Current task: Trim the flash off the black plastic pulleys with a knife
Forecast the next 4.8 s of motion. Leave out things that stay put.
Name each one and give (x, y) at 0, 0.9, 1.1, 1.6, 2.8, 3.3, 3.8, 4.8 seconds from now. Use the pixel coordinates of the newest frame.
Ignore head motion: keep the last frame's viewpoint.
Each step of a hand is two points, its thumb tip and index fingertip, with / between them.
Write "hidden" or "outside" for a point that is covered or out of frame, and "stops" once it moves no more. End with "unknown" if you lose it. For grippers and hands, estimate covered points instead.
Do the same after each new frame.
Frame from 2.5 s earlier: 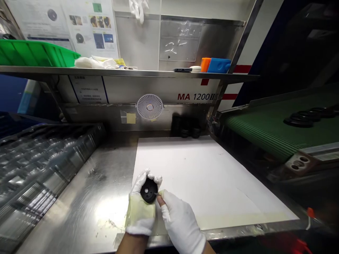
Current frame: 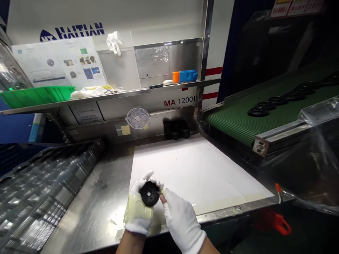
black plastic pulley: (149, 194) (152, 188) (153, 195) (154, 195) (187, 186) (167, 192) (137, 190) (98, 187)
black plastic pulley: (257, 113) (257, 113) (257, 113) (257, 113) (257, 113) hidden hidden (159, 195)
small trimming knife: (160, 193) (157, 196) (162, 194) (162, 195) hidden (239, 106) (243, 105) (166, 194)
left hand: (147, 179)/(150, 172) (147, 176)/(145, 170) (150, 179)/(154, 171) (150, 179)/(153, 172) (183, 164)/(188, 161) (161, 170)/(166, 167) (114, 177)/(116, 174) (156, 181)/(152, 174)

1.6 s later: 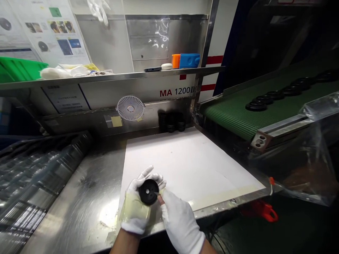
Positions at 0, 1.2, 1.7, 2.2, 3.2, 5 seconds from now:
black plastic pulley: (149, 192) (186, 182) (164, 188) (131, 187) (86, 184) (86, 184)
black plastic pulley: (256, 107) (256, 107) hidden hidden (154, 189) hidden
small trimming knife: (159, 193) hidden (243, 97) (247, 96) (163, 192) (174, 190)
left hand: (146, 177)/(149, 170) (183, 161)/(189, 158) (159, 167)/(164, 163) (104, 174)/(106, 170) (152, 178)/(148, 170) unknown

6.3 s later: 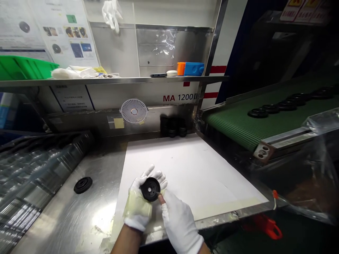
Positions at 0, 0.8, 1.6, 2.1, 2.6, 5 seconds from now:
black plastic pulley: (150, 189) (150, 188) (149, 186) (148, 190) (147, 194) (161, 196)
small trimming knife: (160, 193) (161, 193) (158, 197) (161, 195) (162, 198) (214, 183)
left hand: (148, 175)/(150, 167) (151, 172)/(151, 169) (149, 173)/(149, 166) (150, 173)/(149, 168) (152, 175)/(153, 173) (152, 172)/(161, 169)
right hand: (163, 198)/(159, 202) (165, 197)/(162, 201) (163, 200)/(161, 205) (164, 200)/(162, 205) (165, 204)/(162, 206) (219, 190)/(211, 179)

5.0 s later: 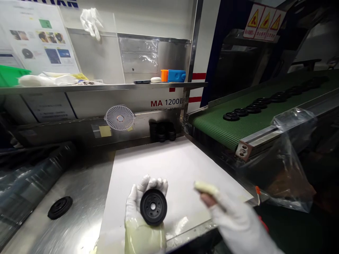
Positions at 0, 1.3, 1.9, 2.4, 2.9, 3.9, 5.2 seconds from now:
black plastic pulley: (153, 207) hidden (57, 186) stops
black plastic pulley: (231, 117) (229, 110) hidden (120, 241) (125, 197) (123, 194) (117, 207)
small trimming knife: (200, 189) (229, 102) outside (147, 218) (141, 197) (137, 204) (131, 213)
right hand: (205, 196)/(198, 184) (224, 108)/(228, 109) outside (153, 224)/(149, 224) (144, 200)/(145, 208) (140, 208)/(140, 216) (136, 215)/(135, 222)

